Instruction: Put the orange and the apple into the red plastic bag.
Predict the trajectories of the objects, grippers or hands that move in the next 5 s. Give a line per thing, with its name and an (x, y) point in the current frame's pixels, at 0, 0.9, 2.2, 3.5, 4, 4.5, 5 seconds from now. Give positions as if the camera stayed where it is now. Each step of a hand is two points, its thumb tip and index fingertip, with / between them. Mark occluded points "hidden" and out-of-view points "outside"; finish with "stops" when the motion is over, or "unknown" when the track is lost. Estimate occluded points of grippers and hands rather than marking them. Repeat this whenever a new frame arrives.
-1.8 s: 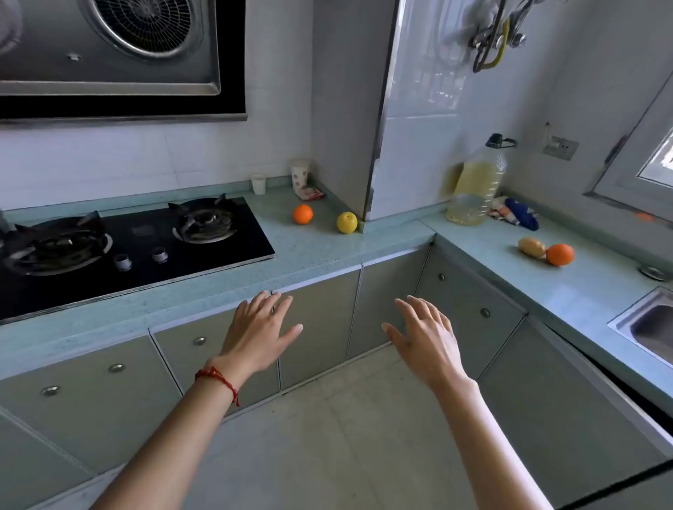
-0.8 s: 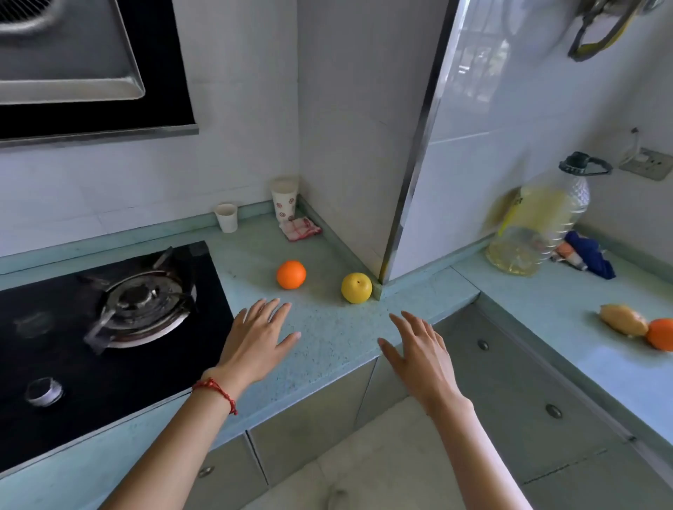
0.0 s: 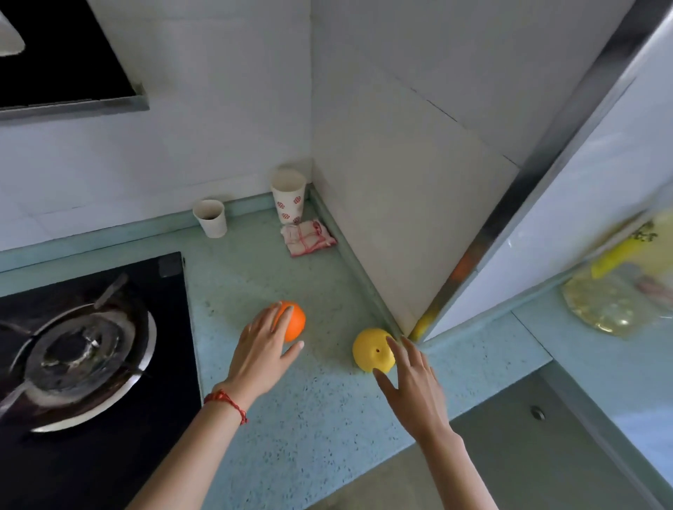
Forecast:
orange: (290, 321) (283, 319) outside hidden hidden hidden hidden
yellow apple: (373, 350) (362, 341) outside hidden hidden hidden hidden
left hand: (304, 340)/(287, 311) (299, 332)/(276, 297) outside unknown
right hand: (372, 366)/(386, 332) (344, 349)/(369, 317) outside/(174, 497) unknown

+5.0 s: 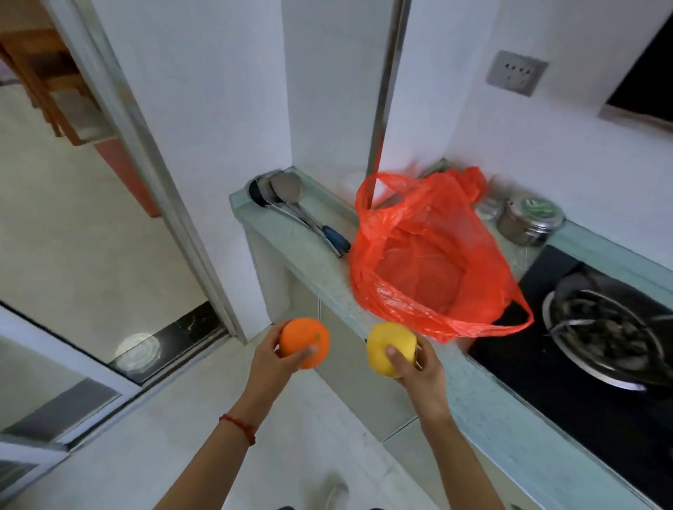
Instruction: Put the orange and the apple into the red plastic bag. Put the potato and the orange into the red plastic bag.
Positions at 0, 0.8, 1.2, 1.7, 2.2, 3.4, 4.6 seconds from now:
orange: (304, 343) (400, 245) (418, 222) (430, 220) (430, 224) (439, 230) hidden
yellow apple: (391, 348) (456, 271) (458, 247) (462, 243) (466, 247) (464, 245) hidden
left hand: (320, 346)/(297, 318) (411, 249)/(400, 233) (425, 225)/(420, 216) (442, 224)/(427, 219) (443, 228)/(427, 219) (444, 251)/(440, 245) outside
right hand: (384, 346)/(400, 326) (452, 265)/(469, 266) (457, 243)/(472, 250) (459, 235)/(477, 252) (465, 239)/(480, 259) (475, 279)/(502, 279) outside

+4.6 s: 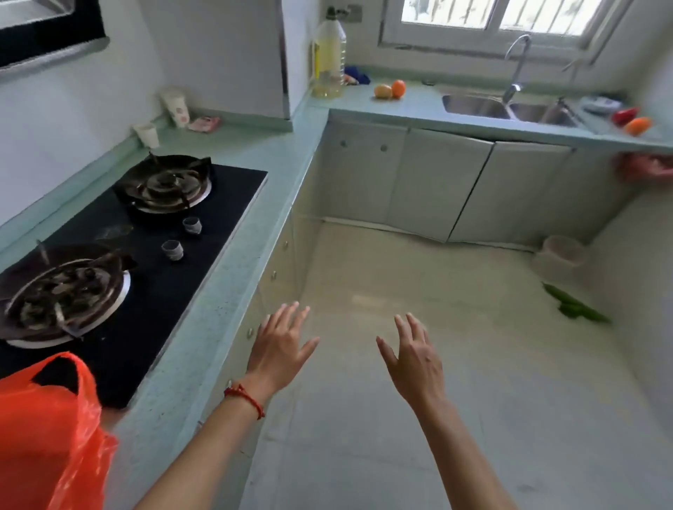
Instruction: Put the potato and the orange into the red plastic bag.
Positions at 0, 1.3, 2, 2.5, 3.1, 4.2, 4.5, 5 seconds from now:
left hand: (318, 335)/(305, 305) (371, 171)/(361, 170) (396, 111)/(386, 114) (386, 95)/(381, 89) (383, 85)/(378, 81) (386, 91)/(378, 92) (388, 89)/(380, 92) (380, 83)/(370, 87)
right hand: (379, 336)/(398, 317) (413, 183)/(424, 176) (423, 120)/(430, 116) (412, 95)/(418, 92) (403, 85)/(408, 83) (396, 84)/(403, 87) (401, 85)/(410, 89) (397, 82)/(403, 85)

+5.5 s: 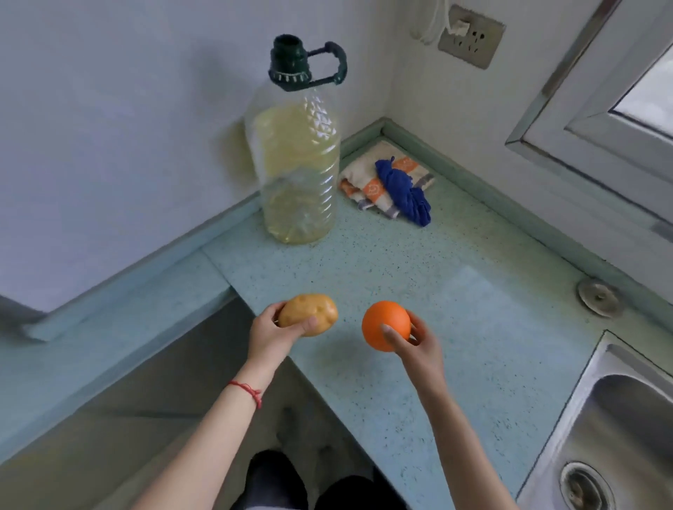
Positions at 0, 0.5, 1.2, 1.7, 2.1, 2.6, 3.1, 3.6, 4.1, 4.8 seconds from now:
potato: (308, 314) (150, 392) outside outside outside hidden hidden hidden hidden hidden
orange: (386, 326) (247, 346) outside outside outside outside hidden hidden hidden hidden
left hand: (318, 319)/(296, 302) (160, 392)/(133, 385) outside outside outside unknown
right hand: (382, 327)/(400, 308) (238, 354)/(254, 319) outside outside outside unknown

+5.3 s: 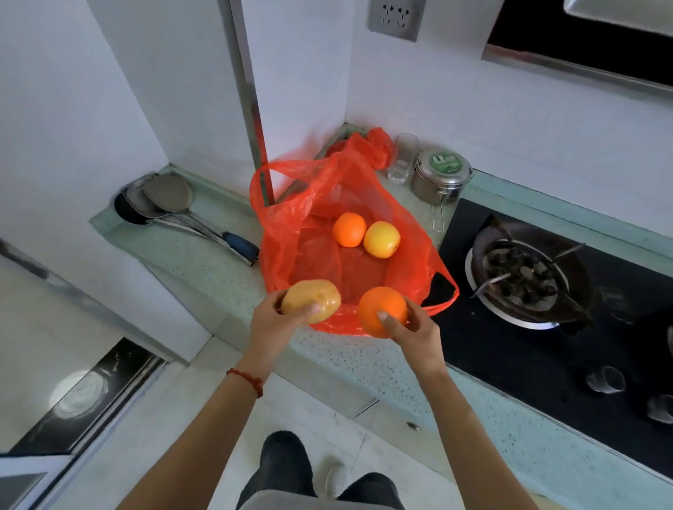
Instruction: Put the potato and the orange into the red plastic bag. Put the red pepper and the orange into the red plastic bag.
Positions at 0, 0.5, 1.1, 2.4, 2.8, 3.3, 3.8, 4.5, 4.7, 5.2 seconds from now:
potato: (311, 301) (335, 247) (348, 233) (344, 242) (344, 242) (344, 242) hidden hidden hidden hidden
orange: (382, 311) (378, 264) (383, 250) (383, 252) (383, 252) (383, 252) hidden hidden hidden hidden
left hand: (318, 304)/(298, 289) (345, 249)/(330, 239) (355, 231)/(337, 224) (369, 247)/(363, 235) (408, 290)/(410, 272) (500, 454)/(507, 419) outside outside unknown
right hand: (377, 312)/(397, 294) (372, 255)/(397, 254) (375, 240)/(401, 241) (394, 263)/(421, 254) (438, 327)/(470, 325) outside outside unknown

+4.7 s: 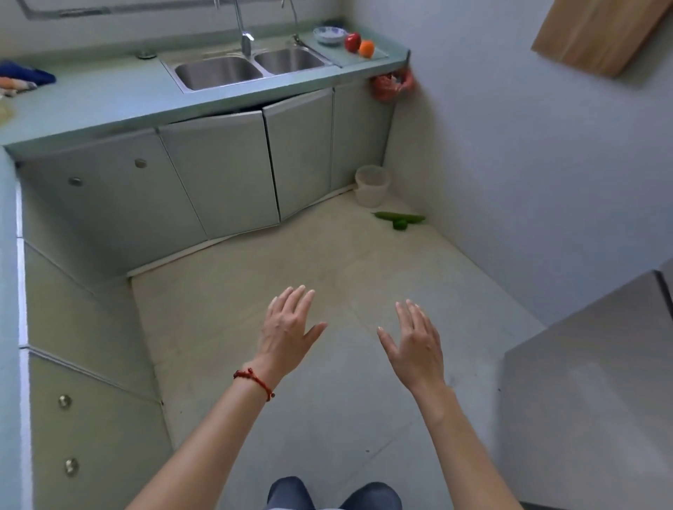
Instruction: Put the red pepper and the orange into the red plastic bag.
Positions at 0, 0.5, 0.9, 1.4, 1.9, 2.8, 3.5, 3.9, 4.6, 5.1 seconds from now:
red bell pepper: (352, 42) (352, 42) (352, 42) (352, 42) (352, 42) (352, 42) (352, 42) (354, 42) (340, 36) (316, 38)
orange: (366, 48) (366, 48) (366, 48) (366, 48) (366, 48) (366, 48) (366, 48) (366, 47) (361, 41) (343, 36)
left hand: (323, 321)/(308, 301) (328, 242)/(315, 231) (345, 177)/(332, 174) (339, 123)/(329, 123) (340, 94)/(333, 90) (349, 44)/(344, 38) (353, 41)/(349, 32) (355, 46)/(354, 34) (345, 36)/(336, 34) (323, 36)/(311, 36)
right hand: (380, 327)/(400, 303) (374, 247)/(390, 230) (385, 180)/(396, 167) (371, 125)/(382, 116) (368, 88)/(377, 87) (367, 45)/(374, 41) (363, 40)/(373, 37) (360, 46)/(371, 42) (356, 37)/(366, 38) (340, 33)/(344, 32)

